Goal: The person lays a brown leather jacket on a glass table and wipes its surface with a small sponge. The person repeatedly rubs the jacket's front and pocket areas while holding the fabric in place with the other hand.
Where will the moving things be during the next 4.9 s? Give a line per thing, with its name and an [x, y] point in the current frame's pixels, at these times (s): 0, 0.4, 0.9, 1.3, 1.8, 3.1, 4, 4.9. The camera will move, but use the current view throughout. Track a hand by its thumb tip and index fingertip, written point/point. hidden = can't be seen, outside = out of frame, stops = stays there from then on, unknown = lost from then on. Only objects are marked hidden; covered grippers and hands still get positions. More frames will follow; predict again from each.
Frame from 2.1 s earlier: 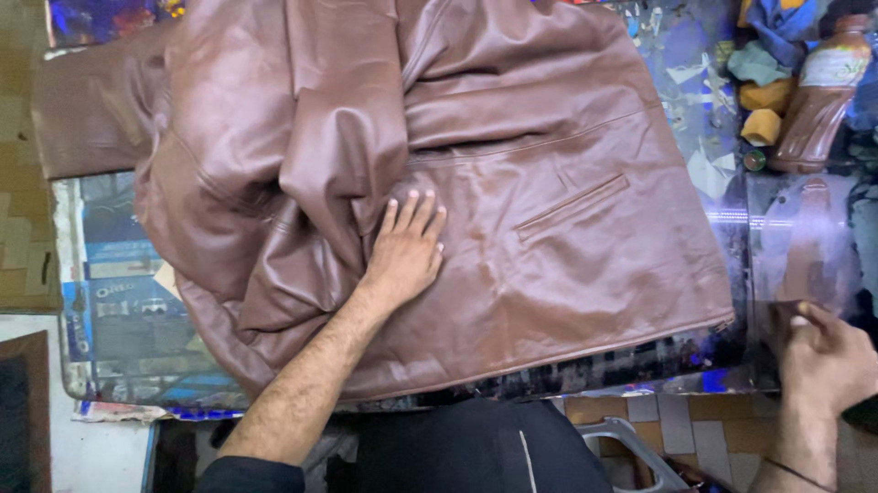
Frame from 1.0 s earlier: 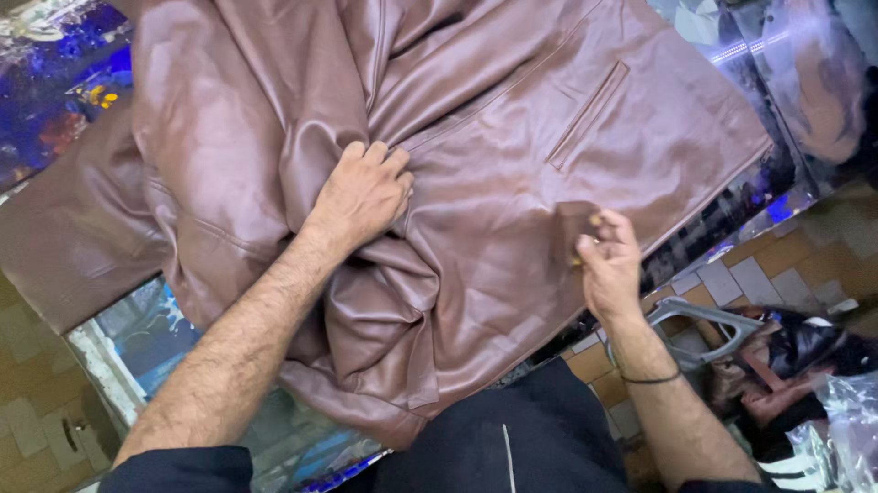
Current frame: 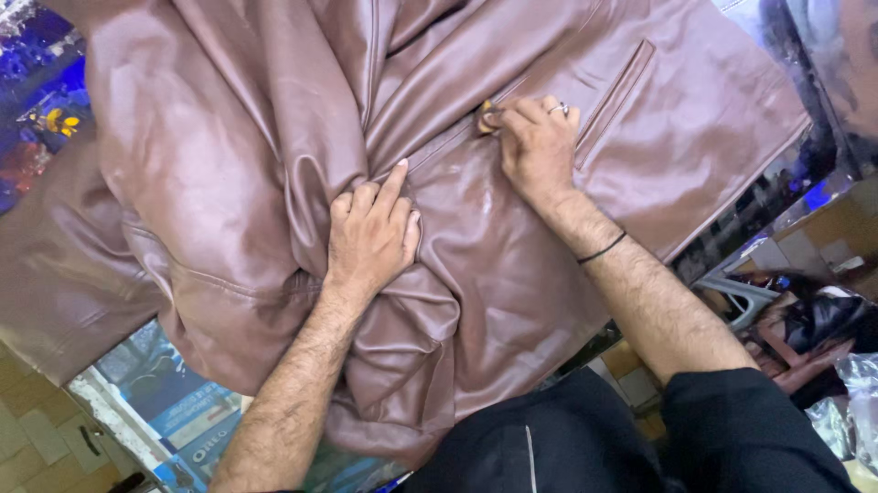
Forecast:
small brown-stained sponge: [488, 119] [463, 177] [425, 180] [457, 135] [508, 141] [448, 206] [450, 192] [475, 220]
left hand: [416, 218]/[402, 208] [412, 220]/[398, 206] [416, 222]/[399, 218] [414, 221]/[399, 221] [411, 222]/[398, 219] [412, 234]/[408, 208] [433, 267]/[389, 207] [437, 271]/[391, 207]
right hand: [493, 150]/[477, 141] [490, 185]/[473, 178] [451, 181]/[439, 176] [468, 159]/[457, 157] [519, 164]/[506, 162] [475, 211]/[460, 205] [462, 217]/[449, 210] [492, 224]/[472, 225]

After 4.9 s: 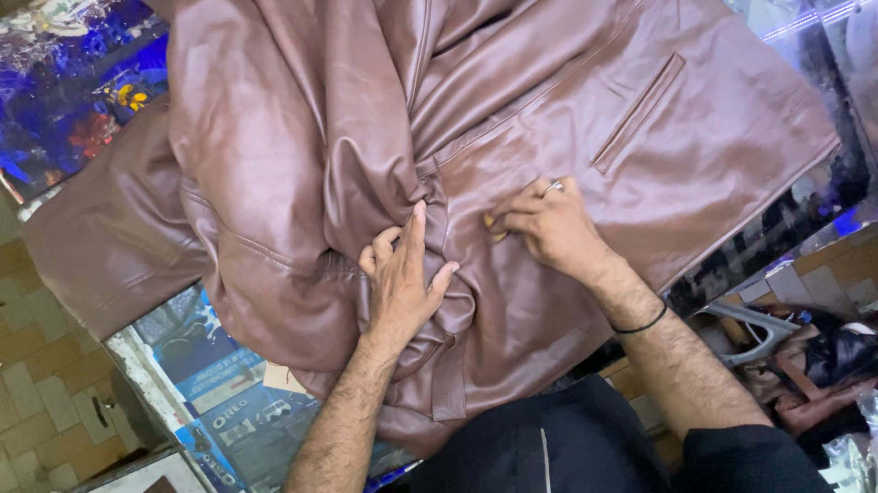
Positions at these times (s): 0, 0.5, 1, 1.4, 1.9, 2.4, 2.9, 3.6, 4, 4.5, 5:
brown leather jacket: [439, 192] [439, 191] [436, 185] [437, 189] [441, 189] [436, 195] [435, 190] [451, 162] [444, 164] [418, 202] [439, 160]
small brown-stained sponge: [494, 225] [457, 201] [525, 178] [532, 190] [540, 206] [680, 101] outside outside outside outside outside
left hand: [453, 271]/[414, 206] [455, 271]/[415, 209] [454, 270]/[411, 208] [466, 282]/[416, 222] [462, 275]/[406, 241] [454, 270]/[406, 254] [490, 278]/[465, 245] [485, 296]/[449, 264] [473, 318]/[470, 291] [535, 261]/[500, 233] [567, 296]/[541, 261]
right hand: [511, 229]/[491, 229] [486, 198]/[470, 193] [551, 187]/[534, 180] [554, 197]/[534, 195] [577, 190]/[553, 192] [685, 101]/[695, 84] outside outside outside outside outside

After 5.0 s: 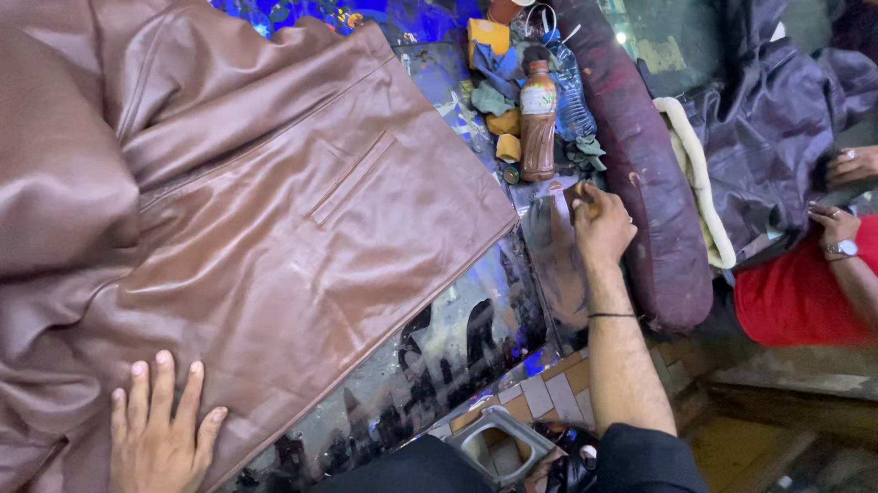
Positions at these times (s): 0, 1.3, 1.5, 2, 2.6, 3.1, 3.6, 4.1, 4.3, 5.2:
brown leather jacket: [178, 240] [178, 240] [161, 234] [157, 232] [154, 236] [152, 235] [147, 236] stops
small brown-stained sponge: [575, 201] [520, 277] [423, 332] [344, 319] [216, 302] [210, 236] [241, 280] [212, 257] [214, 243] [141, 257]
left hand: [223, 409]/[198, 364] [178, 427]/[150, 377] [156, 411]/[138, 370] [53, 263]/[43, 212] [81, 347]/[62, 240] [53, 367]/[62, 243] [52, 335]/[57, 237] [52, 340]/[48, 241] [51, 321]/[54, 242] outside/[36, 230]
right hand: [574, 204]/[583, 189] [521, 284]/[529, 268] [437, 336]/[449, 314] [357, 327]/[366, 300] [244, 317]/[222, 305] [218, 260]/[191, 254] [259, 293]/[237, 288] [247, 258]/[231, 255] [243, 257]/[222, 247] [161, 281]/[132, 272]

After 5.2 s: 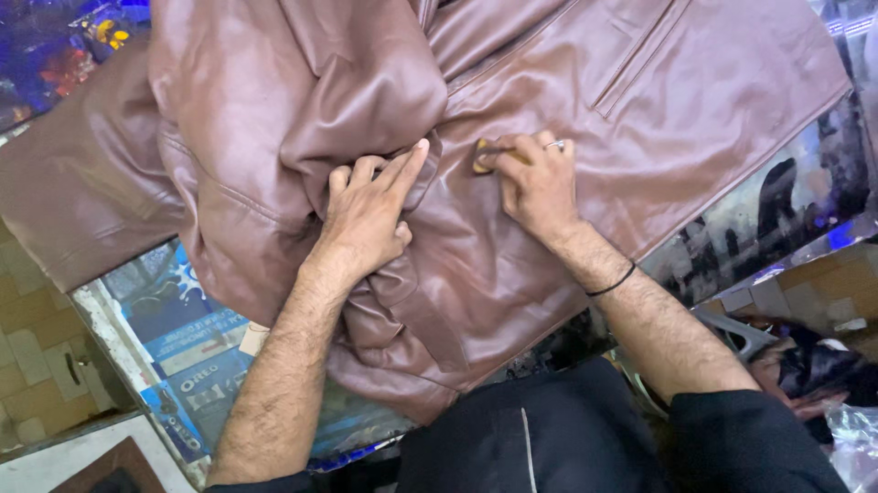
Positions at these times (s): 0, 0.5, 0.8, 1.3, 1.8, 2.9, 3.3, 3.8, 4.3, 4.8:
brown leather jacket: [439, 137] [441, 136] [444, 137] [448, 136] [451, 139] [475, 151] [481, 164] [508, 158] stops
small brown-stained sponge: [483, 156] [460, 161] [511, 204] [557, 149] [478, 152] [589, 118] [694, 161] outside outside outside
left hand: [401, 233]/[422, 141] [404, 236]/[425, 148] [416, 231]/[429, 150] [446, 259]/[424, 232] [443, 257]/[418, 240] [563, 277]/[514, 233] [566, 277]/[516, 235] [563, 277]/[524, 236] stops
right hand: [499, 179]/[480, 172] [473, 183]/[458, 175] [538, 218]/[512, 207] [571, 163]/[560, 150] [497, 166]/[473, 159] [608, 129]/[593, 119] [711, 176]/[693, 168] outside outside outside

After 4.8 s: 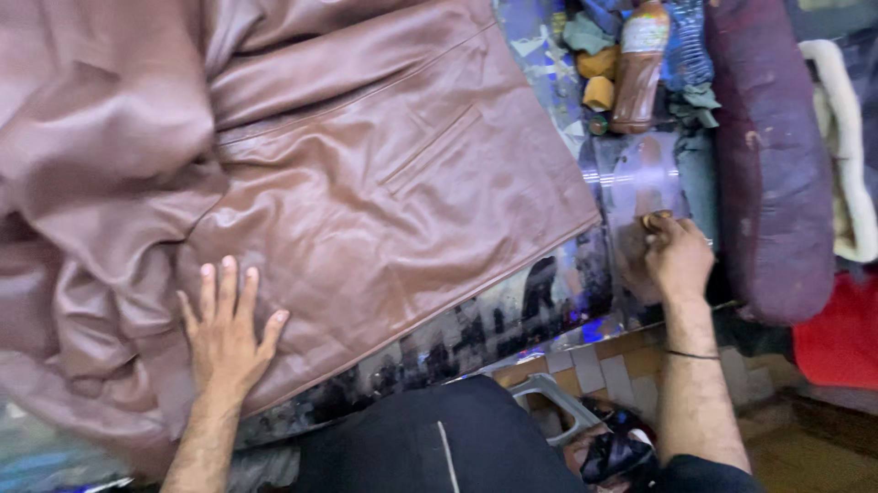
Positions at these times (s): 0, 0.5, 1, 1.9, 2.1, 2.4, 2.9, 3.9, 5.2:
brown leather jacket: [226, 185] [196, 196] [186, 181] [190, 173] [184, 172] stops
small brown-stained sponge: [654, 225] [629, 261] [382, 262] [369, 235] [322, 329] [310, 343] [382, 288] [363, 288] [344, 247]
left hand: [286, 316]/[253, 271] [259, 309]/[238, 268] [276, 338]/[255, 283] [258, 344]/[233, 277] [246, 338]/[230, 275] [245, 330]/[235, 274] [256, 332]/[237, 277] [259, 330]/[242, 278] [244, 325]/[238, 278]
right hand: [664, 236]/[663, 223] [633, 263]/[645, 246] [395, 286]/[385, 271] [364, 256]/[349, 253] [362, 315]/[341, 314] [349, 324]/[330, 327] [381, 316]/[364, 310] [371, 314]/[349, 308] [339, 272]/[326, 268]

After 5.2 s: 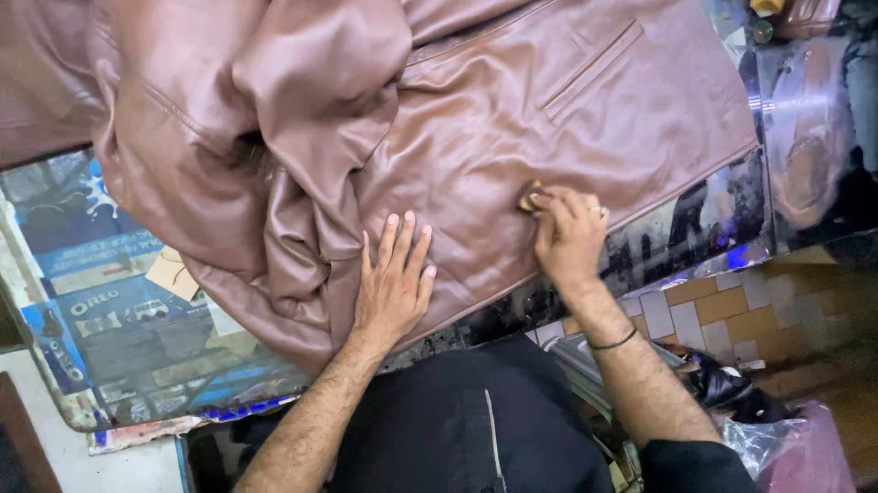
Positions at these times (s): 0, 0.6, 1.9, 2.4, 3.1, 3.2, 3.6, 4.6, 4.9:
brown leather jacket: [391, 120] [393, 121] [413, 103] [412, 107] [415, 105] [414, 106] [420, 107] [409, 106] [406, 103]
small brown-stained sponge: [530, 199] [510, 202] [479, 171] [468, 140] [454, 243] [485, 210] [485, 217] [471, 268] [502, 261]
left hand: [431, 275]/[425, 230] [418, 265]/[429, 218] [408, 230]/[407, 195] [397, 229]/[391, 203] [436, 279]/[431, 235] [432, 281]/[428, 238] [436, 288]/[426, 238] [431, 289]/[420, 239] [424, 291]/[419, 248]
right hand: [523, 224]/[512, 220] [509, 225]/[497, 219] [498, 189]/[479, 176] [469, 172]/[452, 164] [490, 236]/[473, 231] [496, 232]/[480, 227] [501, 233]/[486, 229] [505, 268]/[484, 262] [526, 273]/[510, 260]

